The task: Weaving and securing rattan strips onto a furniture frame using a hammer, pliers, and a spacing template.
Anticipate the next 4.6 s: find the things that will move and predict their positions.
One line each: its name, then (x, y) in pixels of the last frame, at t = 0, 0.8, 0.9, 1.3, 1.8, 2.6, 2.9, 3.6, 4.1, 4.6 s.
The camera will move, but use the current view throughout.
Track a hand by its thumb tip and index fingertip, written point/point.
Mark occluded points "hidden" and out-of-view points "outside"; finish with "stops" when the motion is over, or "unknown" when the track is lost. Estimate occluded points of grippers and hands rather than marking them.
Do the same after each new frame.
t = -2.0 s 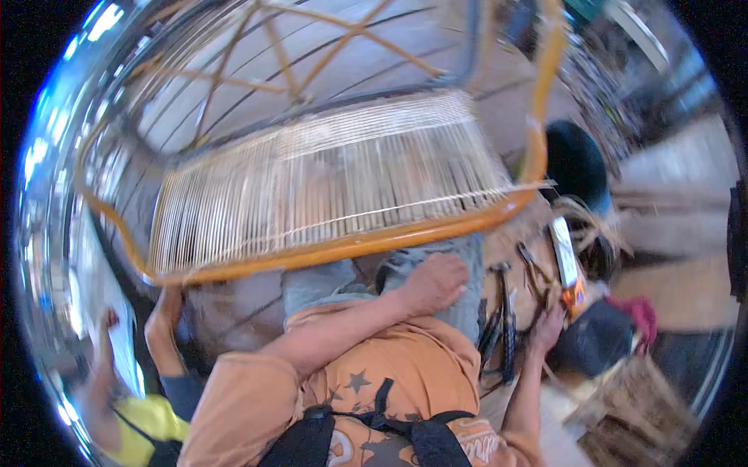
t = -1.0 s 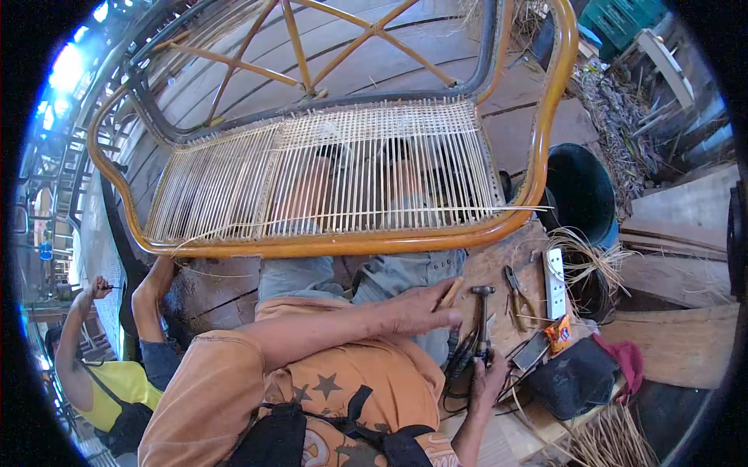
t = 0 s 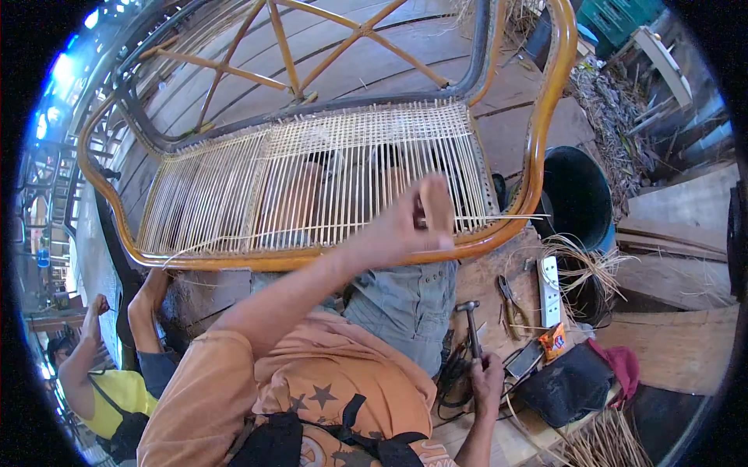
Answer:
hammer with black wrapped handle: (476, 353) (504, 210) (496, 192) (489, 175) (468, 157) (455, 166) (460, 158) (497, 155) (473, 157) (480, 158)
toothed wooden spacing template: (435, 207) (449, 113) stops
left hand: (450, 248)/(437, 179) (465, 133)/(444, 99) (464, 133)/(444, 96) (464, 126)/(453, 90) (465, 125)/(453, 92) (459, 129)/(445, 94) (458, 128)/(446, 94) (459, 125)/(443, 93) (462, 129)/(451, 96) (461, 128)/(450, 97)
right hand: (476, 363)/(483, 357) (471, 292)/(472, 272) (465, 259)/(467, 239) (466, 214)/(468, 194) (455, 176)/(459, 165) (441, 189)/(447, 172) (444, 179)/(449, 163) (513, 170)/(499, 170) (480, 162)/(470, 176) (486, 158)/(475, 171)

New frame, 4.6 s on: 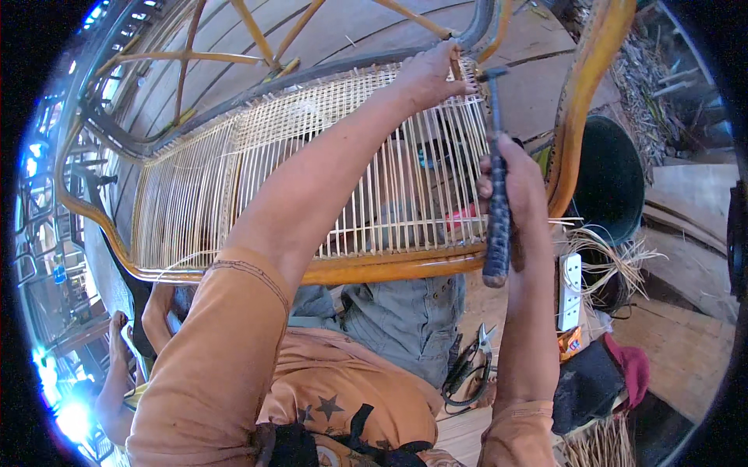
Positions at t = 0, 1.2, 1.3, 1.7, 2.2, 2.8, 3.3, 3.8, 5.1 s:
hammer with black wrapped handle: (497, 161) (454, 186) (458, 186) (448, 206) (526, 154) (451, 200) (490, 173) (492, 130) (478, 158)
toothed wooden spacing template: (456, 69) (460, 75) (460, 76) (401, 27) (429, 53) (444, 72) (433, 42) (447, 52) (419, 61)
left hand: (470, 92)/(454, 52) (472, 101)/(457, 57) (472, 101)/(457, 57) (426, 50)/(396, 14) (448, 72)/(426, 39) (459, 95)/(443, 51) (453, 67)/(436, 33) (458, 73)/(445, 35) (433, 80)/(415, 43)
right hand: (505, 138)/(490, 154) (455, 190)/(465, 184) (457, 189)/(467, 183) (448, 216)/(457, 185) (514, 167)/(525, 141) (441, 209)/(445, 192) (485, 167)/(483, 158) (497, 111)/(486, 126) (477, 155)/(472, 149)

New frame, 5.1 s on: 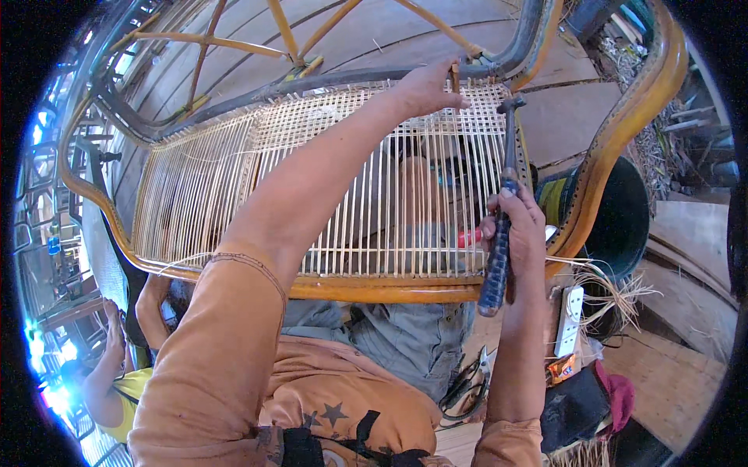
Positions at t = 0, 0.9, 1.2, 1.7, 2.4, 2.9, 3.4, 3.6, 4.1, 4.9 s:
hammer with black wrapped handle: (507, 194) (489, 186) (452, 234) (444, 186) (432, 256) (409, 274) (420, 235) (432, 209) (411, 185) (421, 310)
toothed wooden spacing template: (456, 83) (458, 86) (445, 96) (445, 94) (380, 116) (295, 112) (361, 95) (379, 93) (393, 92) (263, 175)
left hand: (468, 105)/(453, 63) (471, 111)/(458, 67) (460, 120)/(444, 73) (457, 117)/(441, 71) (340, 141)/(383, 66) (298, 123)/(295, 89) (369, 115)/(362, 74) (385, 112)/(381, 73) (402, 113)/(396, 76) (239, 183)/(256, 122)
right hand: (507, 191)/(502, 184) (488, 178)/(479, 181) (448, 250)/(459, 216) (436, 204)/(446, 177) (422, 275)/(438, 239) (400, 297)/(406, 274) (414, 255)/(411, 253) (421, 218)/(419, 219) (422, 175)/(400, 181) (414, 320)/(411, 311)

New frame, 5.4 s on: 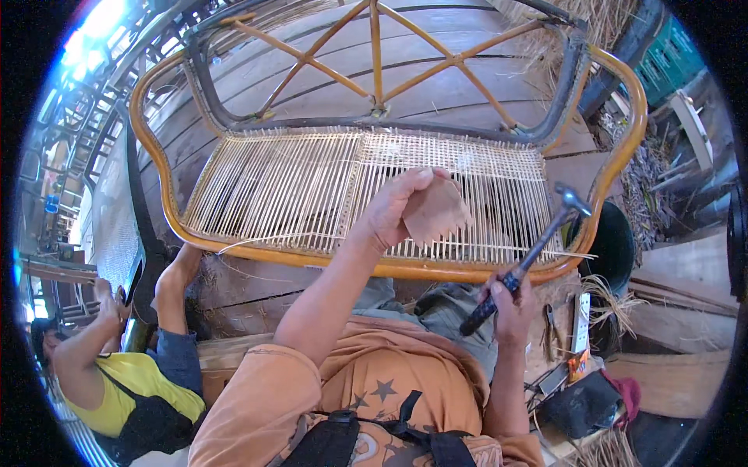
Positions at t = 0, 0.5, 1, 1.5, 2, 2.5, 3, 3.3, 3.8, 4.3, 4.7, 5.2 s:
hammer with black wrapped handle: (521, 267) (512, 234) (507, 238) (505, 278) (451, 318) (489, 312) (473, 323) (512, 304) (531, 323) (515, 255) (518, 244) (506, 224)
toothed wooden spacing template: (435, 210) (459, 245) (452, 243) (418, 216) (417, 208) (408, 207) (410, 207) (409, 225) (442, 325) (414, 129) (425, 138) (447, 150)
left hand: (431, 178)/(447, 177) (447, 219)/(472, 222) (438, 212)/(461, 216) (398, 181)/(436, 170) (398, 175)/(427, 163) (389, 175)/(417, 164) (396, 175)/(418, 169) (395, 203)/(424, 200) (450, 319)/(453, 316) (415, 117)/(405, 117) (431, 122)/(421, 124) (449, 135)/(440, 131)
right hand: (497, 283)/(502, 273) (477, 251)/(491, 231) (473, 253)/(485, 238) (483, 298)/(488, 284) (444, 334)/(450, 318) (461, 332)/(472, 315) (457, 326)/(459, 310) (498, 308)/(500, 297) (516, 327)/(521, 318) (505, 260)/(508, 250) (511, 248)/(513, 243) (499, 221)/(499, 223)

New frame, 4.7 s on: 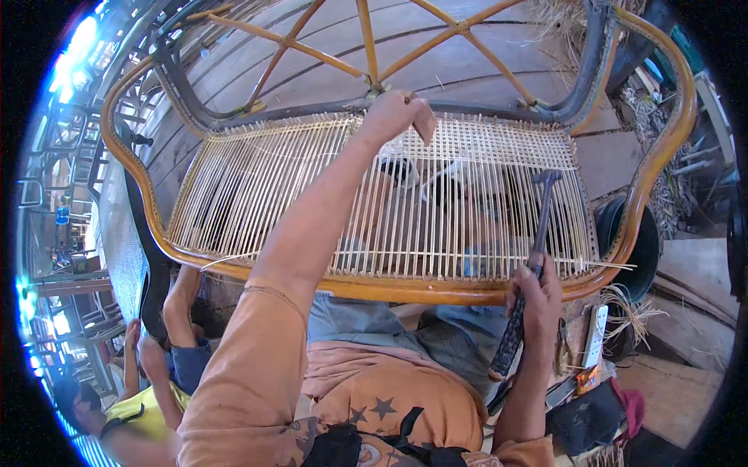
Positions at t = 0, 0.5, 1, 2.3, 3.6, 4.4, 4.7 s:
hammer with black wrapped handle: (535, 264) (523, 240) (493, 220) (498, 194) (472, 206) stops
toothed wooden spacing template: (424, 123) (452, 136) hidden (451, 129) hidden hidden hidden
left hand: (429, 104)/(419, 106) (454, 118)/(443, 112) (463, 120)/(449, 108) (456, 100)/(447, 99) (452, 110)/(443, 107) (454, 113)/(443, 115) (455, 113)/(445, 113)
right hand: (526, 270)/(529, 262) (513, 237)/(514, 237) (496, 197)/(483, 208) (498, 168)/(488, 176) (477, 179)/(464, 187) (479, 183)/(466, 191) (473, 182)/(462, 189)

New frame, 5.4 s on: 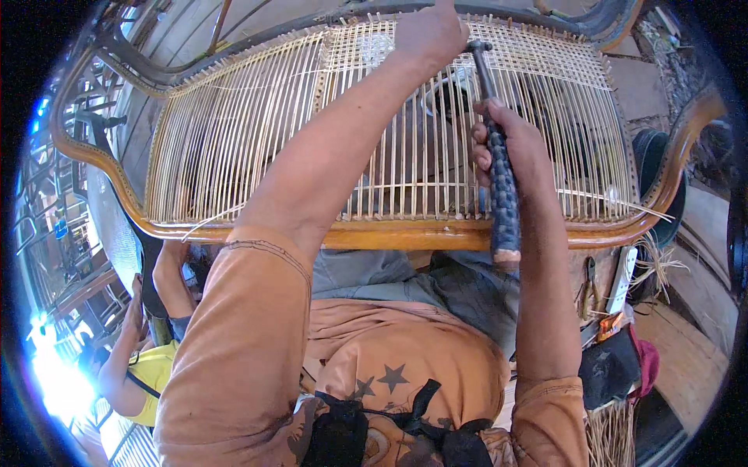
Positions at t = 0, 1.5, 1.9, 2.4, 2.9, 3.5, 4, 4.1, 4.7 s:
hammer with black wrapped handle: (494, 131) (486, 158) (477, 156) (550, 154) (530, 158) (535, 154) (572, 168) (574, 168) (575, 179)
toothed wooden spacing template: hidden (462, 47) hidden hidden hidden hidden (511, 56) (512, 56) (519, 57)
left hand: (452, 15)/(434, 7) (452, 36)/(440, 24) (448, 35)/(435, 24) (489, 28)/(474, 17) (488, 33)/(474, 25) (491, 35)/(477, 22) (517, 32)/(499, 20) (526, 38)/(509, 24) (524, 41)/(504, 27)
right hand: (496, 102)/(477, 112) (490, 124)/(478, 143) (483, 126)/(468, 136) (556, 128)/(536, 130) (537, 129)/(522, 140) (545, 125)/(530, 133) (584, 143)/(567, 146) (586, 143)/(568, 146) (584, 158)/(568, 162)

